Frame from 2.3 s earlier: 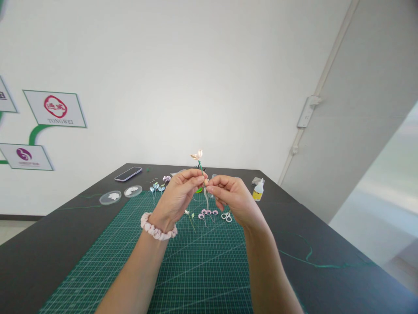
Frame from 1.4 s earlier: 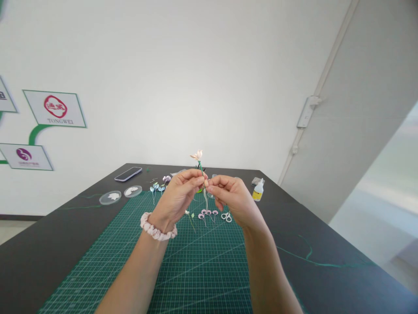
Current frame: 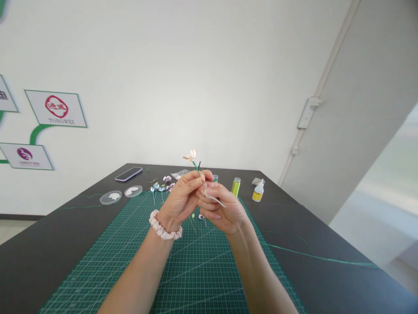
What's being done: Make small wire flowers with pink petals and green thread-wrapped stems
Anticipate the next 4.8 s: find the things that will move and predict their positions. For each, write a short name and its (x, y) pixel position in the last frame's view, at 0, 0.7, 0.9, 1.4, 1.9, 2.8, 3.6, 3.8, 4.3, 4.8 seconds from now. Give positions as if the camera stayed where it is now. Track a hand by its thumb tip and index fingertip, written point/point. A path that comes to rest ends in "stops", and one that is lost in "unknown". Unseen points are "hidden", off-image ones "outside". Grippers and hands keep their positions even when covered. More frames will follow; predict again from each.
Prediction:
long green thread: (310, 256) (307, 262) (304, 263) (304, 260) (306, 259) (306, 262) (310, 266) stops
right hand: (203, 188)/(211, 195) (206, 183)/(208, 190) stops

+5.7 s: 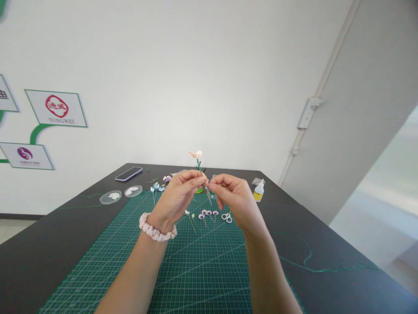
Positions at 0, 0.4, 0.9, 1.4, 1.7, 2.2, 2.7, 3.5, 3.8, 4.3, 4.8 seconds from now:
pink wire flower with green stem: (200, 170) (200, 171) (202, 174) (209, 169) (203, 167) (202, 169) (201, 169) (200, 171) (201, 172) (200, 171) (196, 170)
long green thread: (308, 269) (309, 267) (310, 268) (310, 268) (308, 265) (306, 264) (305, 265) (306, 267) (304, 267) (309, 267) (316, 256)
left hand: (208, 178)/(207, 184) (207, 179)/(205, 185) (207, 181)/(205, 189) (209, 175)/(209, 174) (208, 176)/(205, 174) (208, 179)/(204, 178) (208, 180)/(204, 178) (208, 179)/(205, 177) (209, 181)/(206, 180) (209, 180)/(205, 179) (205, 177)/(199, 179)

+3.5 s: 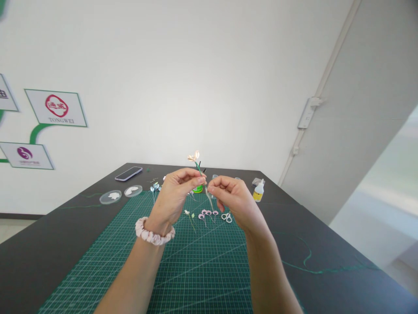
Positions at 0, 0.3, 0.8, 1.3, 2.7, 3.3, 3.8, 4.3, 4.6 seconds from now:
long green thread: (308, 270) (307, 270) (312, 270) (319, 260) (312, 269) (312, 273) (313, 267) stops

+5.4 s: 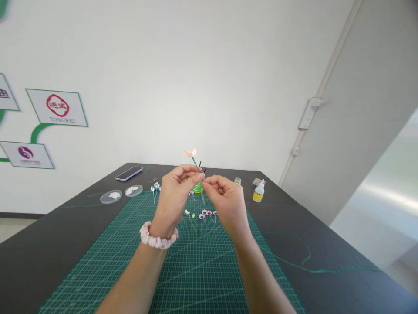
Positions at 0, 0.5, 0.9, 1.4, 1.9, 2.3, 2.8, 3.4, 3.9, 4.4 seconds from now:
long green thread: (307, 270) (306, 269) (309, 270) (311, 271) (313, 265) (312, 261) (311, 266) (309, 267) (311, 270) (311, 273)
left hand: (206, 177)/(201, 170) (206, 176)/(201, 175) (207, 177)/(203, 177) (210, 178)/(203, 178) (207, 178)/(201, 183) (206, 178)/(200, 184) (208, 175)/(205, 175) (206, 176)/(203, 175) (207, 176)/(203, 176) (207, 177)/(201, 179)

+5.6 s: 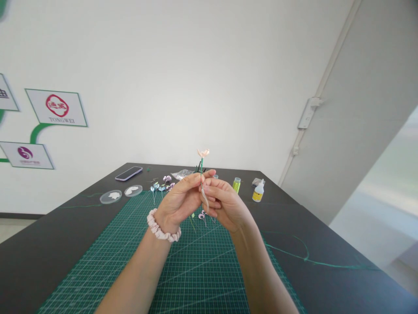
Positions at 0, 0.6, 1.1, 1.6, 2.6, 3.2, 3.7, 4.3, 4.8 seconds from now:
pink wire flower with green stem: (201, 171) (205, 172) (210, 170) (202, 170) (203, 170) (201, 170) (200, 171) (198, 172) (194, 171)
left hand: (205, 177)/(201, 183) (208, 177)/(207, 184) (211, 178)/(210, 179) (208, 178)/(207, 178) (207, 177)/(206, 179) (208, 178)/(205, 178) (209, 180)/(205, 180) (207, 178)/(202, 183) (203, 177)/(199, 182)
right hand: (202, 185)/(205, 193) (203, 187)/(209, 193) (204, 182)/(206, 189) (205, 182)/(205, 189) (208, 179)/(209, 187) (207, 180)/(208, 188) (208, 181)/(209, 189) (203, 183)/(204, 191) (201, 183)/(205, 193)

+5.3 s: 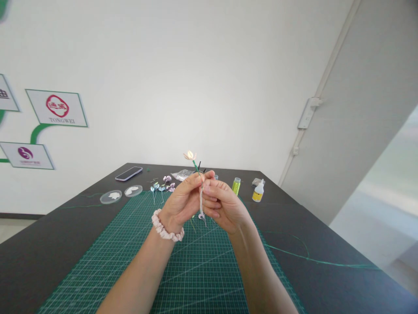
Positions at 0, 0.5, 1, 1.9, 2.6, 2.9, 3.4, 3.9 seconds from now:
pink wire flower with green stem: (197, 171) (199, 170) (207, 168) (201, 168) stops
left hand: (204, 178)/(201, 182) (206, 177)/(203, 179) (209, 173)/(207, 169) (209, 175)/(205, 173) stops

